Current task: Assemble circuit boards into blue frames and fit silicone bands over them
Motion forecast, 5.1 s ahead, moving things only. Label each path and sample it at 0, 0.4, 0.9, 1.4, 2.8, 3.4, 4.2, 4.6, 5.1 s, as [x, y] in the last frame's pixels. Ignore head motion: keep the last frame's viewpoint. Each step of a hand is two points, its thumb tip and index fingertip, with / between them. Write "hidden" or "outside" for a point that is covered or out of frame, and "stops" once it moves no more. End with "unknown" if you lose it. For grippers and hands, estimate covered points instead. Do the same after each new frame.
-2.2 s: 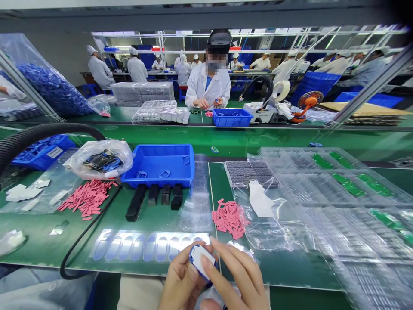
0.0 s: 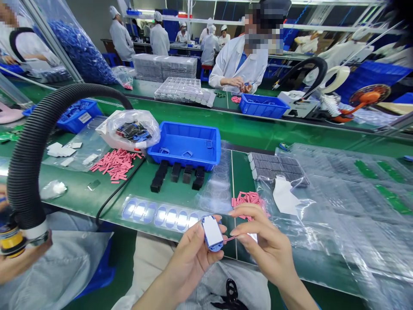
blue frame with LCD screen: [213, 233] [215, 235] [219, 237] [226, 243] [219, 245] [206, 251] [188, 208] [185, 215] [208, 202]
small pink connector strip: [229, 239] [221, 244] [225, 251] [240, 251] hidden hidden hidden hidden hidden
left hand: [205, 222]/[215, 217] [206, 226]/[216, 219] [213, 230]/[223, 223] [220, 247]/[222, 222] [217, 240]/[229, 241] [200, 242]/[206, 237] [186, 209]/[187, 202] [185, 218]/[186, 212] [208, 205]/[208, 199]
right hand: [237, 233]/[231, 236] [238, 238]/[227, 238] [238, 254]/[226, 250] [238, 263]/[245, 241] [218, 263]/[228, 231] [211, 284]/[223, 229] [201, 248]/[206, 207] [207, 234]/[213, 194] [220, 170]/[225, 159]

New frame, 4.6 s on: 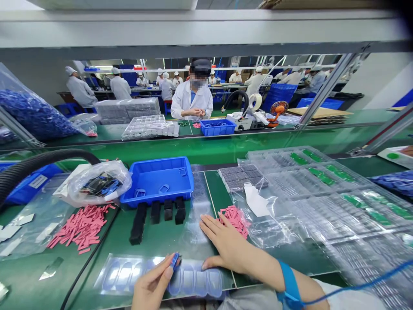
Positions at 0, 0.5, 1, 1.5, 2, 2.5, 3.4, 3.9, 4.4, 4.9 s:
blue frame with LCD screen: [175, 262] [193, 237] [196, 239] [199, 242] [195, 239] [178, 259] [153, 291] [152, 293] [150, 291] [124, 291]
clear strip of blue faceplates: [161, 277] [161, 277] [161, 277] [161, 277] [161, 277] [161, 277] [161, 277] [161, 277] [159, 285] [189, 259]
left hand: [174, 266]/[176, 257] [193, 241]/[194, 233] unknown
right hand: [201, 274]/[199, 224] [200, 195]/[202, 184] [194, 192]/[193, 180] [199, 220]/[196, 190] [199, 224]/[195, 188] [204, 245]/[195, 214] [220, 300]/[202, 292] [218, 294]/[205, 290] [221, 303]/[204, 296] [230, 231]/[220, 232]

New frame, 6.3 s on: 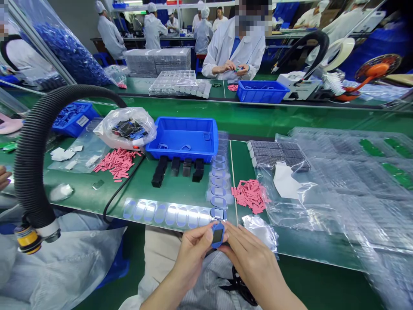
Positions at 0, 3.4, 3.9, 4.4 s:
right hand: [223, 244]/[220, 229] [67, 245]/[58, 256] unknown

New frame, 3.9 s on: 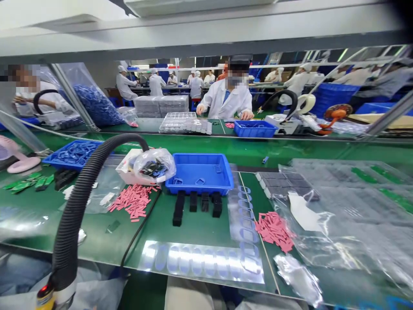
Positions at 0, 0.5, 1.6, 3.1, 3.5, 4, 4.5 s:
blue frame with LCD screen: hidden hidden [274, 260] [281, 268] outside outside [202, 284]
blue oval faceplate with clear window: hidden [272, 280] [325, 271] [347, 278] [334, 287] [320, 297] [306, 307]

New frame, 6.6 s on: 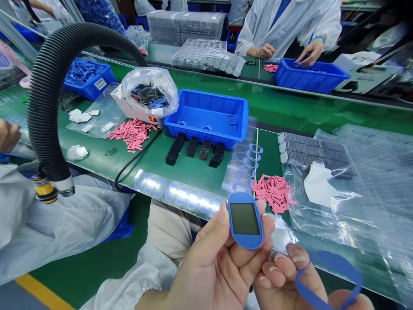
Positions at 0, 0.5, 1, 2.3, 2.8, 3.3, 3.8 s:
blue frame with LCD screen: [245, 220] [245, 223] [243, 216] [83, 223] [78, 219] [128, 224] [218, 215]
blue oval faceplate with clear window: hidden hidden [308, 263] hidden hidden hidden [279, 243]
left hand: [224, 209]/[251, 203] [224, 208]/[253, 205] [226, 204]/[250, 200] [88, 223]/[91, 207] [78, 223]/[83, 211] [125, 221]/[127, 211] [209, 204]/[222, 203]

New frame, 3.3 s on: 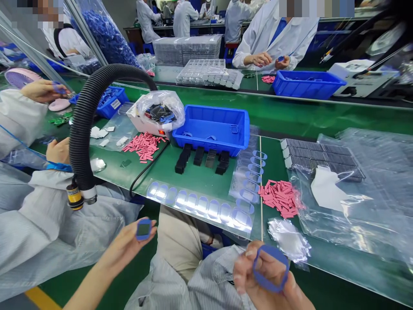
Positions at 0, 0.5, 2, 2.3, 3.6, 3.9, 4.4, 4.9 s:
blue frame with LCD screen: [143, 229] [227, 215] [240, 220] [244, 217] [255, 228] [262, 234] [251, 232] [249, 229]
blue oval faceplate with clear window: hidden [284, 238] [248, 227] [247, 220] [255, 230] [262, 237] [251, 236] [249, 232]
left hand: [140, 226]/[143, 216] [219, 206]/[230, 205] [233, 228]/[240, 214] [228, 233]/[242, 211] [258, 234]/[260, 231] [247, 230]/[263, 233] [246, 236]/[247, 234] [246, 228]/[243, 234]

